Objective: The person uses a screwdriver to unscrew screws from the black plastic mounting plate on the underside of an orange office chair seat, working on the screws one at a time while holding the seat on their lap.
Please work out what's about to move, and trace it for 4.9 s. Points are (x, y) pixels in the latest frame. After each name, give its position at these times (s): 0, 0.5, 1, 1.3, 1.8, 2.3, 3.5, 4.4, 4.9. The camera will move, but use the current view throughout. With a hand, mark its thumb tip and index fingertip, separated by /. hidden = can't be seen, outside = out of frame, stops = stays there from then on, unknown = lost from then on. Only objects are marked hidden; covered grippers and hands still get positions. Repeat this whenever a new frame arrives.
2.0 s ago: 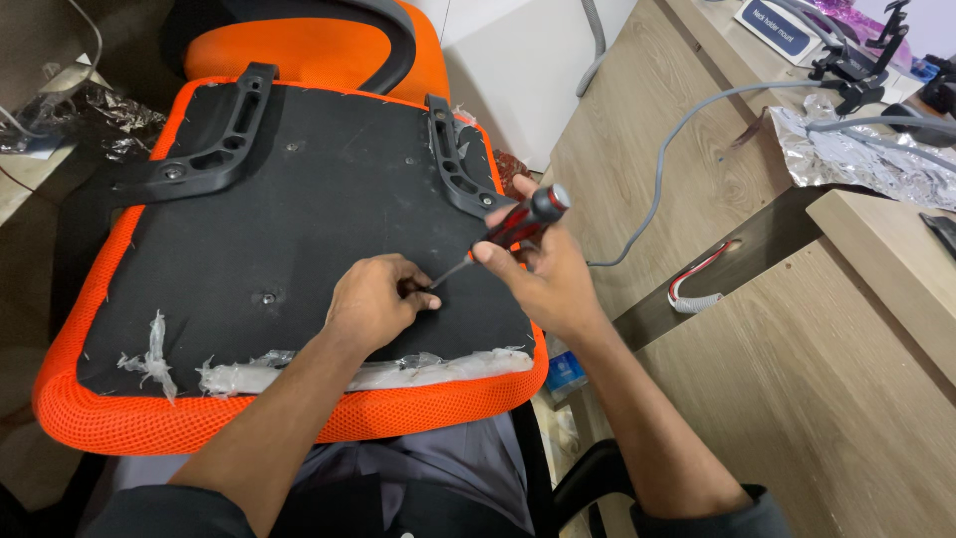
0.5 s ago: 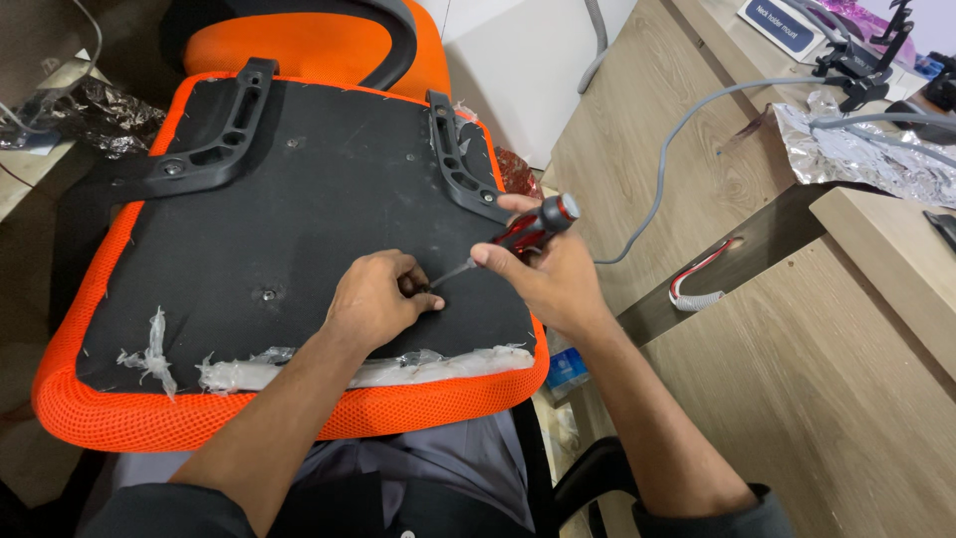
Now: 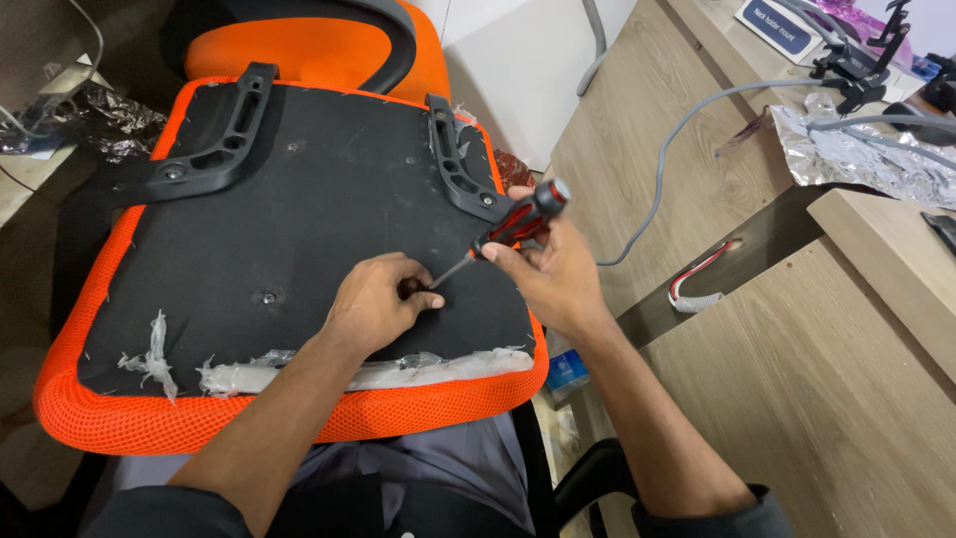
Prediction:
red and black screwdriver: (515, 224) (515, 231) (520, 233) (526, 229) (533, 230) (540, 224) (522, 226) (514, 233) (514, 235)
right hand: (492, 253)/(513, 200) (493, 252)/(516, 190) (491, 243)/(518, 192) (501, 233)/(526, 194) (508, 232)/(532, 206) (511, 230)/(536, 199) (495, 233)/(523, 206) (486, 242)/(512, 208) (486, 247)/(506, 211)

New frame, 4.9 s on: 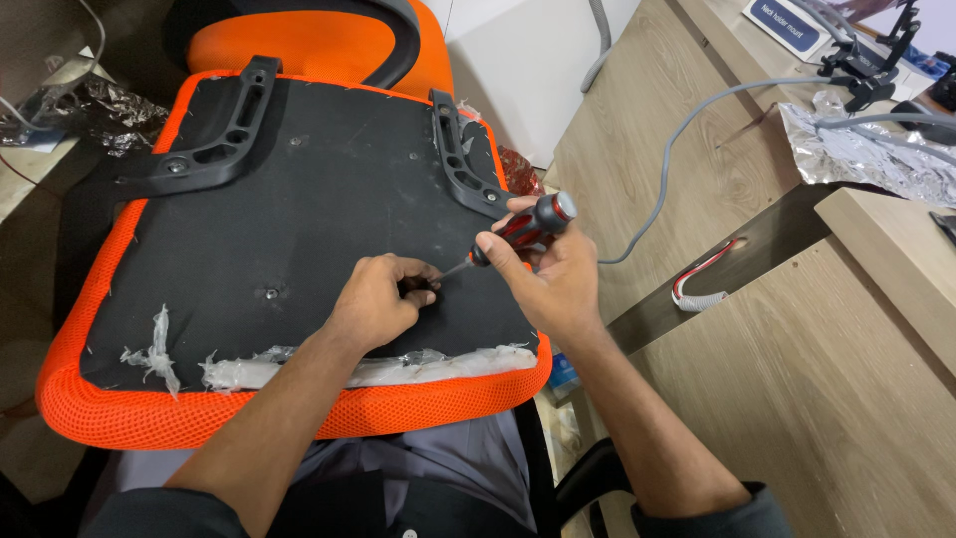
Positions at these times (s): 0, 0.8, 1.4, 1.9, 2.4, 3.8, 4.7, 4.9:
red and black screwdriver: (517, 232) (500, 224) (510, 225) (511, 220) (505, 222) (503, 223) (491, 210) (487, 209)
left hand: (429, 297)/(437, 283) (424, 292)/(433, 269) (435, 283)/(434, 277) (451, 277)/(443, 280) (443, 278)/(449, 269) (434, 296)/(438, 273) (442, 280)/(437, 274) (446, 280)/(440, 276)
right hand: (489, 244)/(510, 208) (462, 247)/(481, 206) (469, 250)/(489, 201) (483, 251)/(496, 198) (478, 247)/(489, 203) (464, 247)/(488, 226) (478, 244)/(483, 195) (472, 240)/(481, 201)

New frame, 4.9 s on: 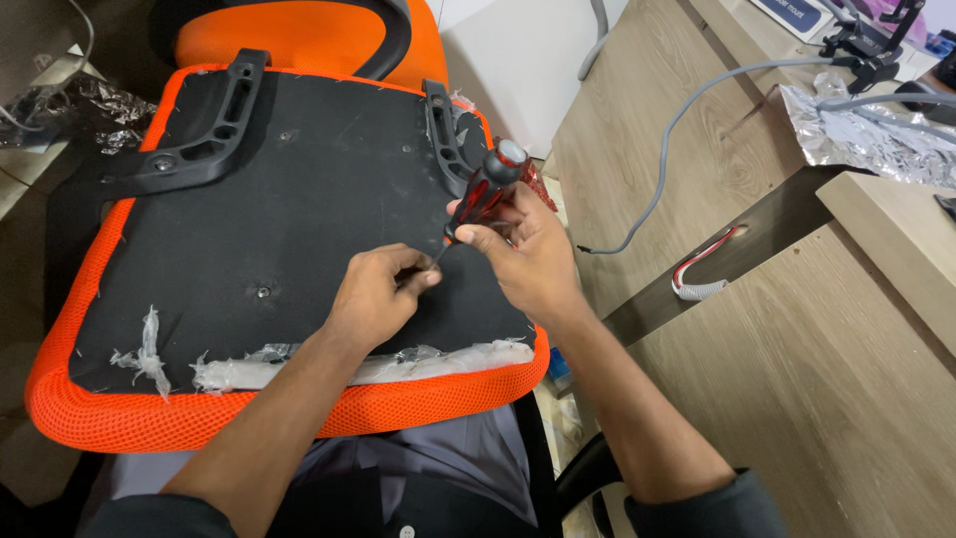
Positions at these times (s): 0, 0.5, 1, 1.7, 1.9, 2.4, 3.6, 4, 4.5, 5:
red and black screwdriver: (478, 200) (481, 199) (488, 210) (499, 212) stops
left hand: (439, 273)/(433, 269) (426, 276)/(435, 264) (404, 291)/(431, 268) (416, 291)/(425, 268) stops
right hand: (462, 232)/(472, 192) (450, 233)/(467, 203) (461, 245)/(470, 181) (460, 240)/(470, 205) (460, 247)/(475, 215) (464, 245)/(483, 201) (471, 243)/(499, 173) (464, 244)/(499, 173) (463, 247)/(486, 179) (458, 242)/(491, 178)

